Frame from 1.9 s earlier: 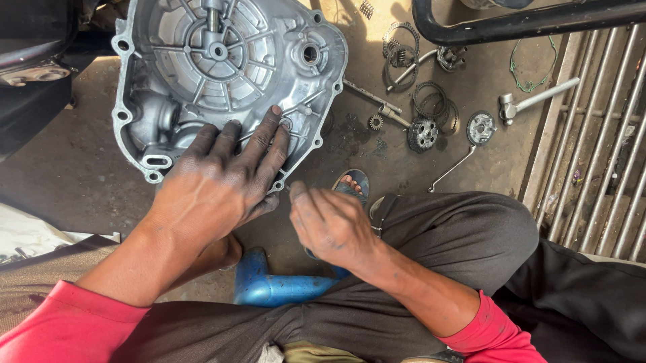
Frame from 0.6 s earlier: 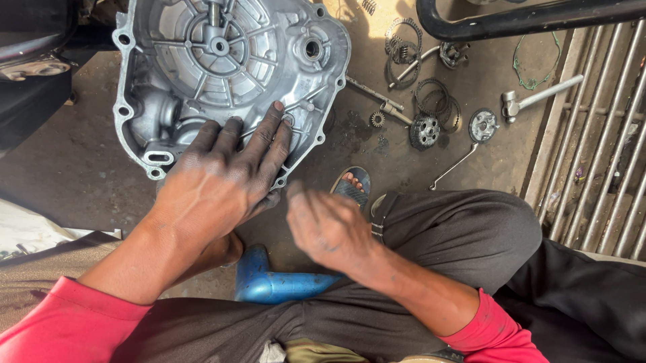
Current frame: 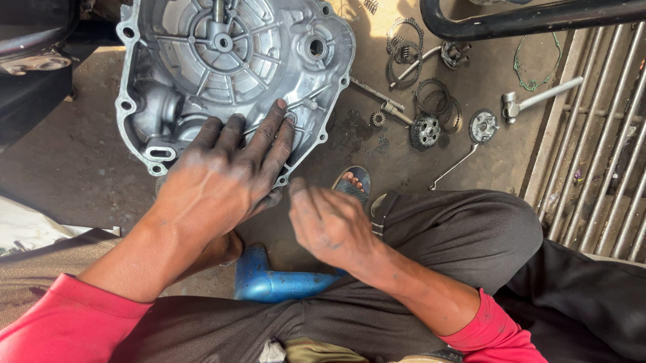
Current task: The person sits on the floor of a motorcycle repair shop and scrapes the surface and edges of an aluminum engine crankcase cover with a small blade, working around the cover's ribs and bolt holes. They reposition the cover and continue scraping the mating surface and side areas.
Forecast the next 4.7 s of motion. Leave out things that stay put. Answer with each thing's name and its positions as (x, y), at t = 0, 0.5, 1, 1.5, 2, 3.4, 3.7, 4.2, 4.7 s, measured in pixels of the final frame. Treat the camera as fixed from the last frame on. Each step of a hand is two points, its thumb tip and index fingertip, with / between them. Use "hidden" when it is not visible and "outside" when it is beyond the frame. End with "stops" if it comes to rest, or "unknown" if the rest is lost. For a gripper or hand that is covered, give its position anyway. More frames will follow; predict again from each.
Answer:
small scraper blade: (290, 182) (298, 174) (299, 174) (292, 182) (294, 181) (303, 170) (301, 174) (289, 185) (295, 179)
right hand: (297, 197)/(297, 182) (304, 193)/(305, 178) (308, 191)/(308, 176) (305, 194)/(304, 178) (306, 192)/(307, 178) (308, 192)/(309, 189) (307, 191)/(306, 180) (300, 199)/(299, 184) (314, 191)/(306, 171)

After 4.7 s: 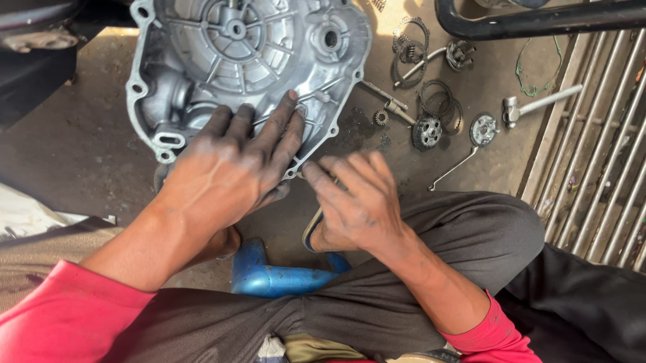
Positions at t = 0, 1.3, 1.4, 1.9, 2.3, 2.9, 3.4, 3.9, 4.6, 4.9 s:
right hand: (318, 187)/(311, 166) (307, 172)/(309, 168) (311, 170)/(313, 165) (313, 174)/(316, 164) (312, 172)/(316, 163) (311, 175)/(316, 165) (312, 174)/(317, 166) (314, 178)/(316, 165) (316, 176)/(313, 160) (313, 182)/(313, 164)

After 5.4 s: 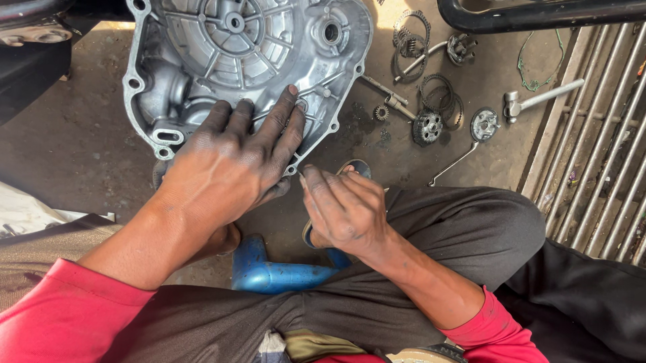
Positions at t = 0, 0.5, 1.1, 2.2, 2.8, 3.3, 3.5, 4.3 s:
aluminum crankcase cover: (242, 55) (241, 56) (240, 57) (241, 60) (301, 46) (278, 48) (264, 60) (241, 56)
small scraper blade: (300, 172) (307, 167) (288, 182) (295, 177) hidden hidden hidden (294, 165)
left hand: (275, 171)/(294, 104) (273, 175)/(294, 104) (278, 179)/(294, 104) (276, 177)/(293, 108) (307, 136)/(319, 87) (283, 123)/(301, 85) (280, 161)/(296, 112) (271, 180)/(291, 104)
right hand: (308, 179)/(312, 165) (313, 179)/(317, 168) (296, 182)/(308, 189) (300, 184)/(310, 190) (299, 115)/(301, 112) (281, 114)/(285, 114) (294, 146)/(299, 147) (299, 174)/(311, 181)

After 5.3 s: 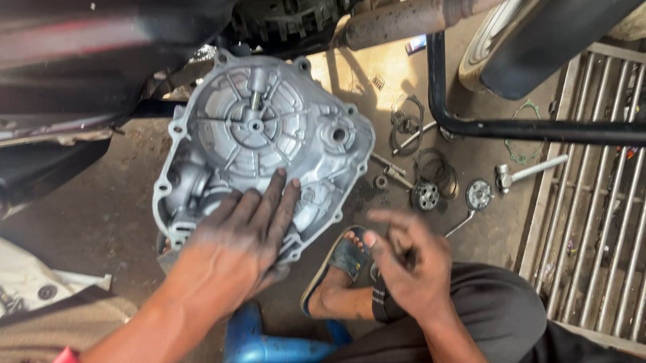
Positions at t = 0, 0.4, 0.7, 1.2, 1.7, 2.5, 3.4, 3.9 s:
aluminum crankcase cover: (262, 153) (270, 161) (272, 153) (268, 150) (259, 148) (247, 147) (256, 154) (263, 152)
left hand: (280, 272)/(288, 179) (279, 262)/(294, 184) (279, 244)/(292, 176) (275, 255)/(294, 175) (274, 263)/(284, 173) (257, 271)/(276, 175) (251, 243)/(302, 194) (266, 243)/(305, 195)
right hand: (369, 236)/(373, 215) (343, 251)/(319, 207) (340, 272)/(314, 226) (357, 229)/(351, 207) (339, 245)/(335, 194) (310, 290)/(287, 249) (359, 234)/(341, 229) (323, 247)/(328, 246)

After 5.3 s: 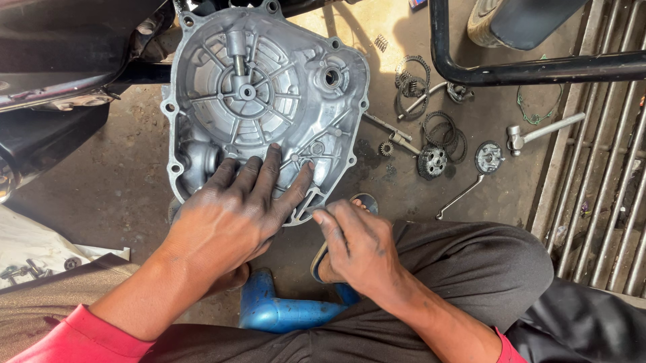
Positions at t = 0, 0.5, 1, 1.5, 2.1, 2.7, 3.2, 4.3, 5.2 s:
aluminum crankcase cover: (259, 116) (263, 115) (266, 114) (266, 113) (266, 113) (265, 113) (266, 112) (272, 112) (266, 112)
small scraper blade: (312, 212) (299, 228) (311, 216) (307, 220) (310, 214) (313, 225) (316, 212) (326, 221) (333, 216)
left hand: (266, 223)/(311, 160) (266, 226)/(312, 158) (268, 222)/(314, 157) (266, 225)/(314, 157) (270, 218)/(311, 157) (269, 213)/(309, 156) (265, 226)/(312, 158) (276, 212)/(317, 154) (272, 210)/(316, 154)
right hand: (320, 217)/(326, 215) (311, 234)/(321, 237) (321, 221)/(326, 221) (318, 224)/(327, 225) (318, 225)/(324, 225) (323, 241)/(323, 227) (312, 235)/(313, 226) (329, 241)/(331, 226) (332, 233)/(332, 225)

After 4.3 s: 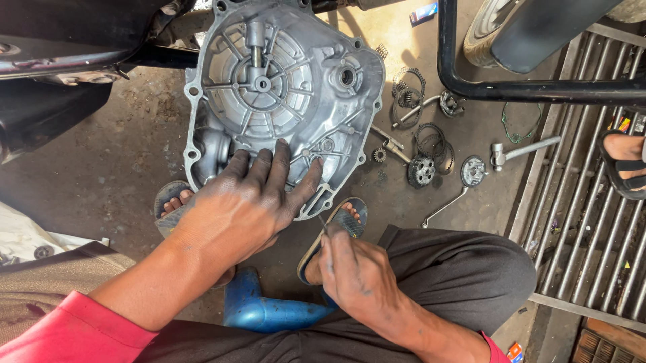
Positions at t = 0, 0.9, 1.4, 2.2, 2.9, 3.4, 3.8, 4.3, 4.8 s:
small scraper blade: (322, 222) (328, 217) (319, 218) (321, 216) (322, 215) (329, 213) (303, 228) (319, 223) (311, 229)
right hand: (323, 242)/(327, 227) (326, 234)/(326, 226) (327, 234)/(327, 222) (331, 229)/(332, 219) (337, 223)/(331, 217) (334, 228)/(334, 218) (310, 241)/(316, 242) (314, 240)/(320, 239) (311, 249)/(316, 249)

